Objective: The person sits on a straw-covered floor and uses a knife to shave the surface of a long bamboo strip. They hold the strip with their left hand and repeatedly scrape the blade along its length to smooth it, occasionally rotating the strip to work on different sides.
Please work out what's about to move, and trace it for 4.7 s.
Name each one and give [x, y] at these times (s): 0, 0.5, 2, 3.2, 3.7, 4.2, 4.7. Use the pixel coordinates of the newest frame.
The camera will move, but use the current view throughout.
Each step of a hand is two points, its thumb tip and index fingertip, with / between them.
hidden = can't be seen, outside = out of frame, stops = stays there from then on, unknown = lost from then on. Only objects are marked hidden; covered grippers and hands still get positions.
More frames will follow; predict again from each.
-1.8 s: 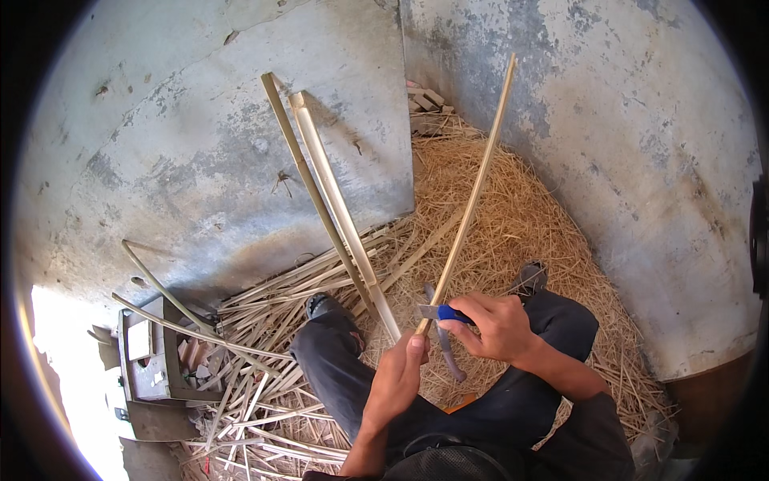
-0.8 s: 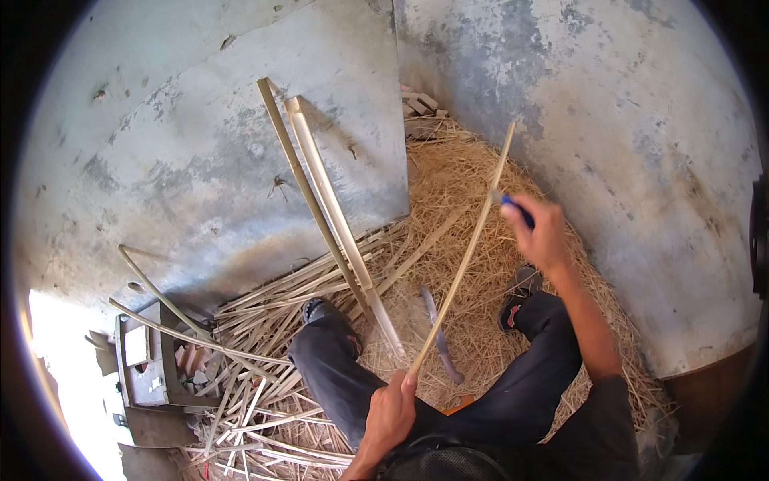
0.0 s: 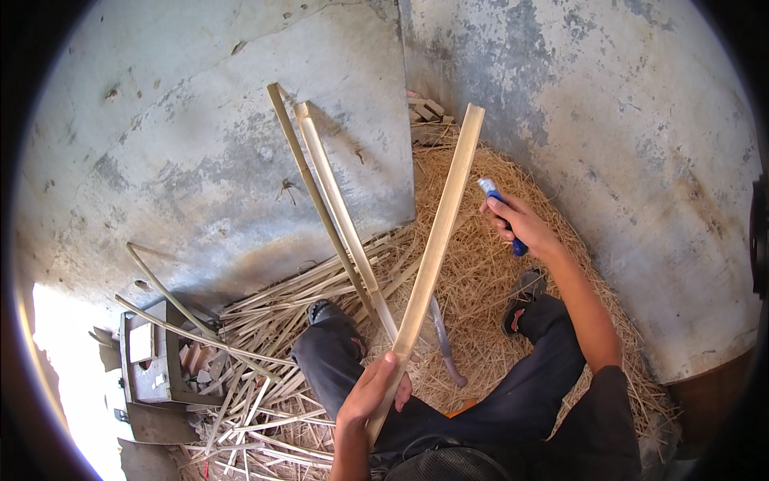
long bamboo strip: [429, 271] [462, 260] [437, 220] [435, 221] [435, 224] stops
blue utility knife: [501, 213] [508, 222] [432, 309] [441, 299] [435, 302] [446, 279] [451, 286]
left hand: [388, 352]/[416, 362] [409, 326]/[443, 341] [438, 310]/[427, 303] [419, 310]/[414, 310] [417, 306]/[412, 314] [420, 304]/[417, 314] [416, 313]/[412, 321]
right hand: [489, 201]/[479, 210] [484, 219]/[468, 214] [434, 320]/[433, 297] [435, 313]/[441, 289] [431, 314]/[436, 292] [442, 289]/[448, 273] [444, 297]/[451, 280]

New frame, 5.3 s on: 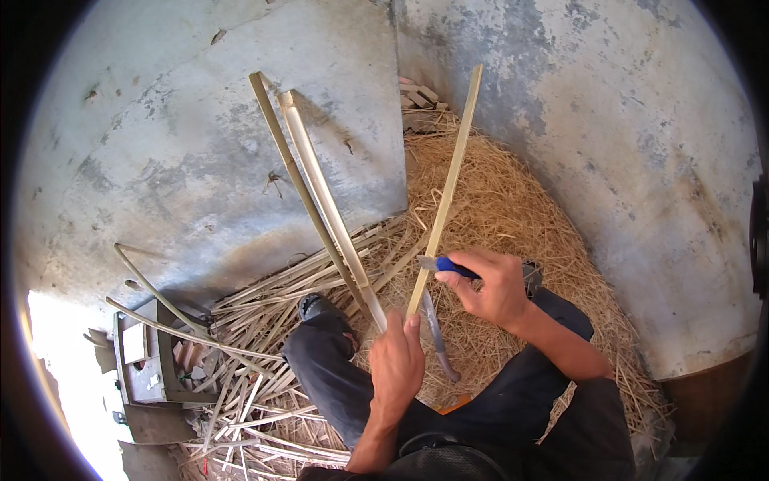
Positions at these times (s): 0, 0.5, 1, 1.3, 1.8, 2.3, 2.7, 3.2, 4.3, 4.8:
long bamboo strip: [435, 238] [443, 271] [431, 313] [403, 280] [444, 251] [446, 251] [446, 262] [432, 271] [422, 251] [443, 247]
blue utility knife: [448, 266] [495, 203] [520, 165] [506, 188] [436, 330] [446, 314] [467, 278] [479, 223] [476, 277] [433, 327]
left hand: [413, 316]/[407, 326] [412, 352]/[406, 360] [384, 400]/[379, 407] [371, 374]/[376, 384] [421, 337]/[410, 336] [419, 337]/[408, 337] [413, 349]/[403, 351] [398, 367]/[390, 371] [398, 340]/[393, 344] [416, 338]/[404, 335]
right hand: [439, 277]/[449, 258] [480, 205]/[487, 195] [504, 166]/[509, 169] [492, 189]/[500, 191] [429, 341]/[437, 322] [438, 324]/[448, 305] [453, 292]/[464, 274] [467, 227]/[477, 212] [463, 287]/[473, 273] [426, 341]/[434, 320]

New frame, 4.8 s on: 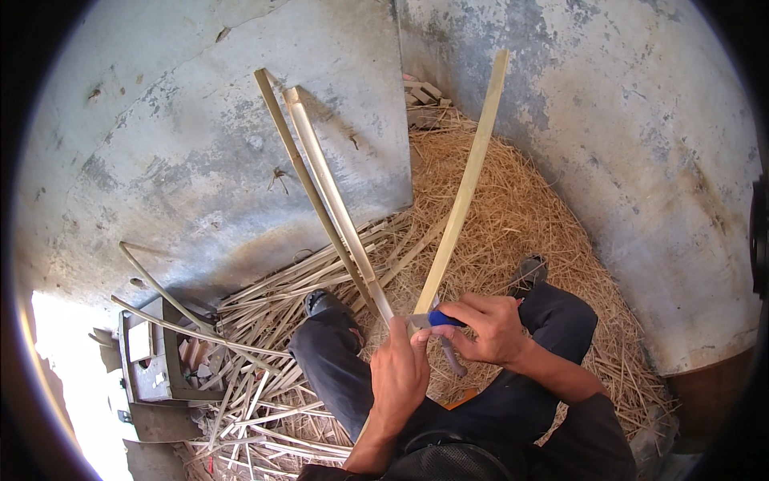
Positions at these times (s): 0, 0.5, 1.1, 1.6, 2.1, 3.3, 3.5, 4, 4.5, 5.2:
long bamboo strip: [449, 238] [452, 245] [467, 280] [443, 255] [446, 245] [423, 304] [387, 309] [429, 251] [461, 241] [462, 237]
blue utility knife: [441, 319] [458, 293] [523, 203] [452, 305] [440, 318] [503, 147] [504, 174] [495, 208] [508, 214] [518, 196]
left hand: [424, 330]/[411, 327] [422, 335]/[410, 332] [419, 373]/[408, 375] [409, 344]/[407, 351] [415, 333]/[416, 341] [374, 394]/[380, 406] [355, 387]/[369, 407] [388, 324]/[414, 352] [413, 312]/[437, 321] [421, 334]/[423, 334]
right hand: [434, 333]/[442, 311] [446, 308]/[456, 289] [511, 203]/[517, 195] [444, 314]/[455, 297] [432, 329]/[442, 310] [488, 151]/[493, 154] [493, 180]/[500, 181] [470, 212]/[459, 209] [474, 219]/[469, 218] [495, 188]/[492, 182]

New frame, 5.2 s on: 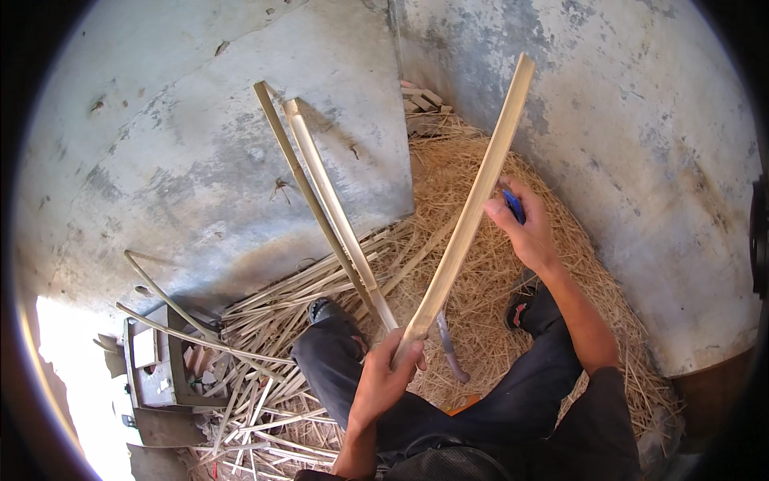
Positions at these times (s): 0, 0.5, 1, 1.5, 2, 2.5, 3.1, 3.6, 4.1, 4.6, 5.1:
long bamboo strip: [458, 247] [459, 216] [461, 219] [455, 230] [459, 256] [440, 279] [415, 307] [407, 253] [448, 236] [450, 237] [455, 275]
blue utility knife: [513, 204] [452, 306] [445, 313] [459, 292] [495, 243] [492, 201] [521, 162] [480, 252] [439, 325] [445, 308] [513, 211]
left hand: [420, 342]/[422, 342] [402, 329]/[421, 347] [410, 329]/[424, 319] [418, 336]/[421, 320] [415, 365]/[418, 355] [396, 379]/[406, 376] [368, 411]/[378, 406] [373, 351]/[388, 345] [408, 341]/[421, 348] [408, 343]/[419, 357] [406, 378]/[414, 392]
right hand: [490, 197]/[488, 191] [443, 323]/[452, 301] [436, 328]/[444, 302] [448, 304]/[458, 283] [480, 251]/[492, 236] [478, 209]/[486, 195] [502, 167]/[511, 169] [466, 259]/[473, 249] [431, 339]/[439, 315] [437, 319]/[446, 298] [497, 212]/[505, 205]

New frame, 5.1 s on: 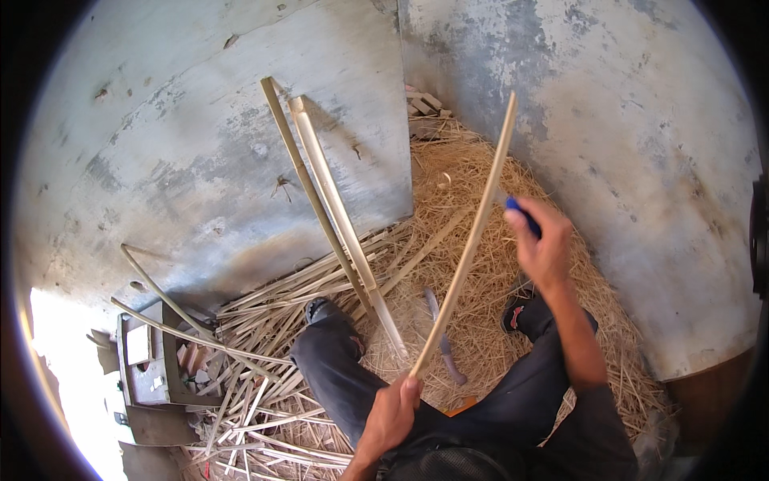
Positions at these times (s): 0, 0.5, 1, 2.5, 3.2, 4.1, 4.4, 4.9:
long bamboo strip: [460, 274] [435, 251] [447, 249] [444, 279] [448, 251] [454, 238] [449, 233] [453, 232]
blue utility knife: [519, 212] [443, 324] [445, 318] [493, 220] [560, 194] [507, 201] [481, 229] [458, 257]
left hand: [410, 375]/[417, 390] [403, 352]/[406, 361] [416, 352]/[408, 352] [427, 354]/[420, 355] [435, 292]/[442, 306] [442, 297]/[449, 311] [437, 273]/[443, 293] [437, 273]/[442, 295]
right hand: [504, 211]/[511, 206] [434, 337]/[444, 317] [438, 331]/[450, 311] [468, 224]/[465, 233] [538, 179]/[532, 181] [480, 202]/[479, 194] [473, 236]/[479, 224] [453, 269]/[461, 253]

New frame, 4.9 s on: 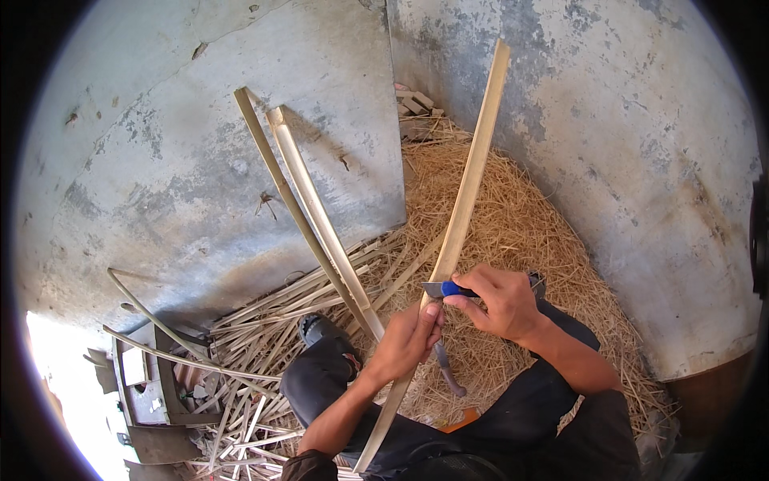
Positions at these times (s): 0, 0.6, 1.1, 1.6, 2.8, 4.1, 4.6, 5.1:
long bamboo strip: [448, 257] [451, 257] [445, 262] [466, 271] [458, 271] [450, 279] [444, 288] [403, 284]
blue utility knife: [454, 289] [456, 292] [454, 287] [532, 225] [514, 245] [491, 265] [503, 250] [482, 272]
left hand: [432, 304]/[437, 325] [437, 312]/[436, 319] [434, 312]/[429, 317] [443, 334]/[436, 340] [428, 377]/[418, 376] [421, 378]/[419, 383] [398, 377]/[418, 407] [371, 368]/[394, 398]
right hand: [449, 302]/[458, 284] [450, 300]/[462, 285] [445, 299]/[457, 285] [520, 223]/[526, 219] [500, 247]/[506, 234] [477, 276]/[485, 257] [492, 251]/[495, 231] [486, 273]/[484, 261]

